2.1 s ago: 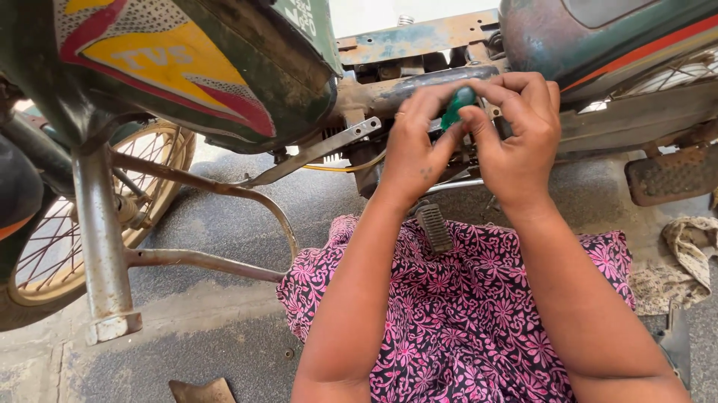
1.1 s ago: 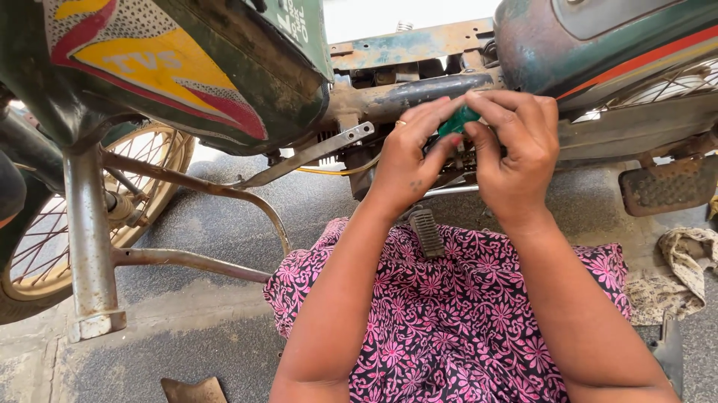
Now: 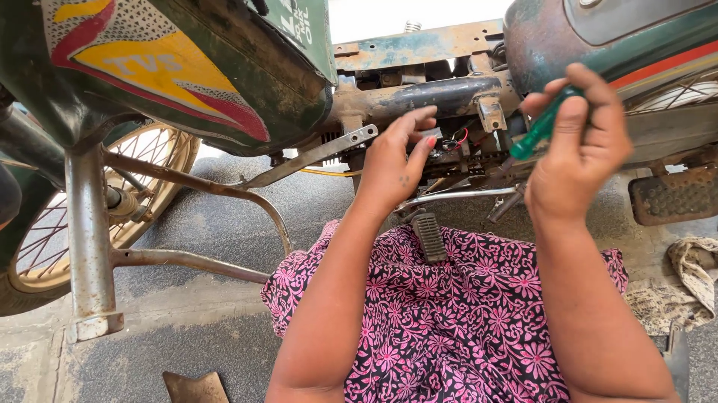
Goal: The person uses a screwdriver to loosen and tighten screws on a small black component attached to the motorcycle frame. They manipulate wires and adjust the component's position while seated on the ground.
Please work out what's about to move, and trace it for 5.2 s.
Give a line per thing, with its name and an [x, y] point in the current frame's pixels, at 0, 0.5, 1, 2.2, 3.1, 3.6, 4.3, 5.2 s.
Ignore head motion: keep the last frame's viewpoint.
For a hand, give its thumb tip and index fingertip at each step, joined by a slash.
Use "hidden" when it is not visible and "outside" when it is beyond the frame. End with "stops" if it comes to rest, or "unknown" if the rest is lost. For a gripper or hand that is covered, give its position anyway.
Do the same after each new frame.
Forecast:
green-handled screwdriver: [538, 130] hidden hidden hidden [438, 156] [441, 155] [446, 150] [448, 161]
left hand: [433, 139]/[432, 106] [408, 162]/[415, 123] [410, 155]/[417, 122] [414, 147]/[421, 126] [413, 146]/[421, 126] [417, 141]/[421, 126] [423, 140]/[421, 121] [419, 134]/[415, 116]
right hand: [573, 95]/[572, 72] [426, 150]/[442, 148] [428, 151]/[445, 153] [426, 155]/[444, 151] [425, 156]/[445, 152] [428, 153]/[443, 148] [428, 151]/[442, 148] [436, 158]/[430, 139]

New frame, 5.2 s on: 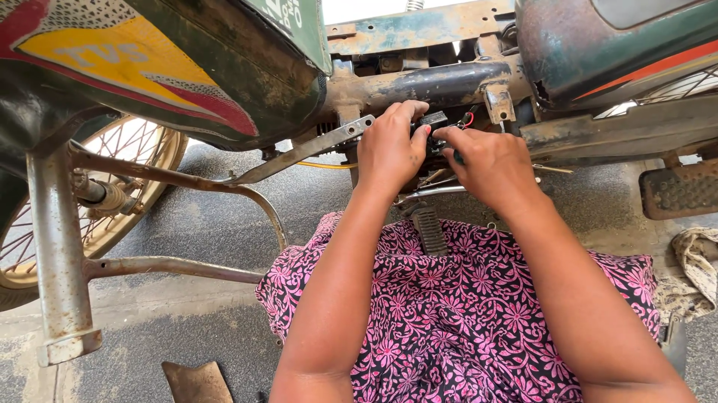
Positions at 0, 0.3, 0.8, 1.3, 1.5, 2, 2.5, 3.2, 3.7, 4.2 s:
green-handled screwdriver: [459, 157] [489, 142] [548, 127] [559, 129] [560, 129] [561, 133] stops
left hand: [427, 127]/[423, 107] [426, 122]/[421, 105] [426, 116]/[413, 105] [420, 113]/[404, 104] [421, 111]/[405, 103] [414, 106]/[399, 98] [411, 107]/[391, 93] [417, 113]/[398, 97] stops
right hand: [445, 154]/[439, 133] [464, 134]/[463, 114] [523, 110]/[527, 102] [538, 114]/[545, 108] [542, 115]/[547, 112] [543, 123]/[550, 119] [541, 124]/[550, 119] [537, 125]/[545, 120] stops

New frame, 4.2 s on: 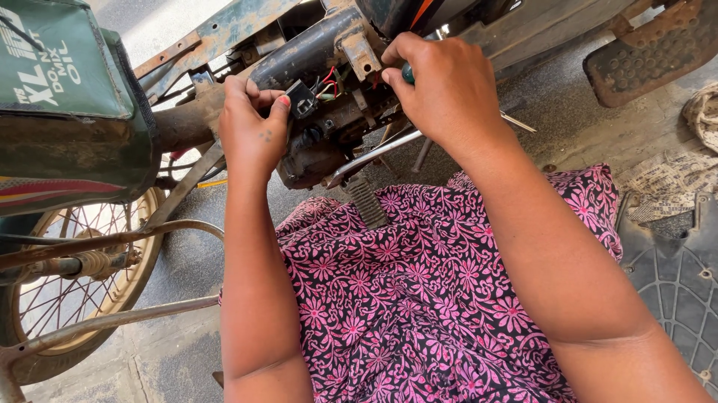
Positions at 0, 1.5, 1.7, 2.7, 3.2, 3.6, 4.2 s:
black ribbed ignition coil with wires: [301, 100] [303, 100] [306, 100] [315, 111] stops
left hand: [281, 99]/[254, 98] [287, 101]/[261, 97] [290, 101]/[265, 98] [303, 113]/[278, 108] [305, 114]/[279, 109] stops
right hand: [383, 72]/[389, 65] [380, 74]/[387, 65] [380, 73]/[387, 64] [380, 75]/[387, 64] [379, 76]/[386, 66] [375, 80]/[382, 70] [318, 139]/[331, 129]

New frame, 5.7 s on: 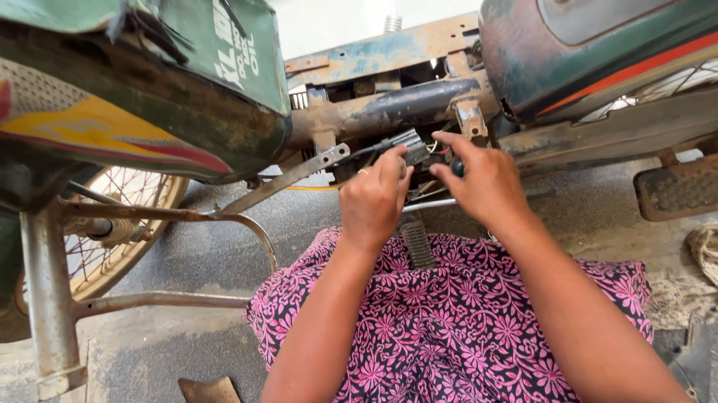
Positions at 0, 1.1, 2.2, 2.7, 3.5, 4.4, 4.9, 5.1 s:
green-handled screwdriver: [458, 167] hidden hidden [437, 180] [438, 177] [447, 167] stops
black ribbed ignition coil with wires: [408, 148] [405, 169] [409, 170] [410, 173] [420, 172] stops
black spark plug cable: [365, 151] [350, 171] [351, 175] [357, 173] [339, 173] [370, 174] stops
left hand: [411, 170]/[403, 152] [365, 175]/[377, 187] [382, 168]/[391, 180] [388, 171]/[397, 179] [359, 158]/[369, 175] [362, 167]/[380, 176] stops
right hand: [434, 167]/[439, 137] [419, 186]/[418, 171] [412, 185]/[418, 165] [415, 175]/[417, 164] [413, 182]/[422, 160] [420, 180]/[415, 158] stops

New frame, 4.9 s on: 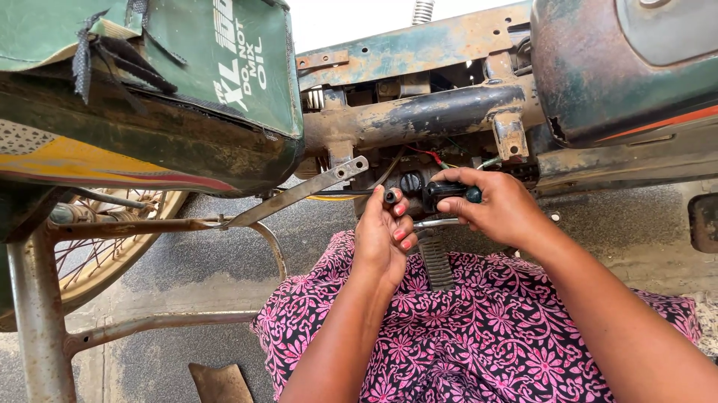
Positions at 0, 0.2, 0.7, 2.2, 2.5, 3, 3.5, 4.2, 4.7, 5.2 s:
green-handled screwdriver: [473, 195] [475, 194] [497, 212] [459, 201] [462, 198] [452, 192] [451, 191] [456, 198] [450, 193] [457, 184]
black ribbed ignition coil with wires: [444, 195] [445, 194] [440, 203] [419, 202] [420, 198] [422, 197] [418, 193] stops
black spark plug cable: [384, 196] [385, 195] [357, 188] [352, 188] [355, 187] [364, 187] stops
left hand: [377, 187]/[395, 199] [378, 185]/[396, 198] [381, 183]/[394, 201] [381, 181]/[396, 201] [382, 180]/[396, 201] [391, 184]/[403, 192] [388, 179]/[403, 189] [396, 181]/[404, 192] [397, 179]/[404, 189] [388, 174]/[400, 189]
right hand: [440, 206]/[436, 180] [441, 206]/[435, 180] [456, 210]/[437, 188] [421, 208]/[416, 191] [421, 204]/[418, 188] [417, 202]/[421, 186] [415, 197]/[421, 176] [426, 190]/[448, 192] [422, 186]/[444, 190] [425, 180]/[446, 176]

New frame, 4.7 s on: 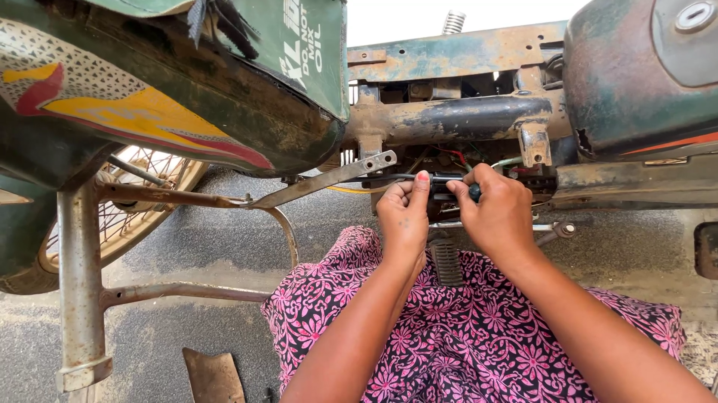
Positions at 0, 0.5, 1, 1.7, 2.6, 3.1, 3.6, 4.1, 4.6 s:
green-handled screwdriver: [475, 193] [481, 185] [481, 185] hidden [494, 199] [498, 193] [499, 188] stops
black ribbed ignition coil with wires: [443, 186] [442, 187] [445, 199] [452, 203] [451, 192] [452, 193] [451, 189] [454, 190] [462, 183]
black spark plug cable: [393, 177] [394, 177] [386, 184] [383, 186] [421, 191] [425, 195] [427, 199] [380, 184] [400, 175]
left hand: [422, 176]/[427, 187] [415, 170]/[424, 186] [407, 181]/[419, 202] [422, 192]/[412, 201] [426, 190]/[425, 173] [425, 192]/[426, 175] [428, 194]/[427, 170] [431, 192]/[430, 169] [437, 210]/[455, 163]
right hand: [448, 184]/[468, 190] [451, 178]/[470, 176] [454, 183]/[457, 178] [460, 220]/[460, 172] [461, 218]/[453, 161] [464, 217]/[453, 163] [464, 207]/[458, 160] [464, 204]/[459, 160] [463, 191]/[462, 157]

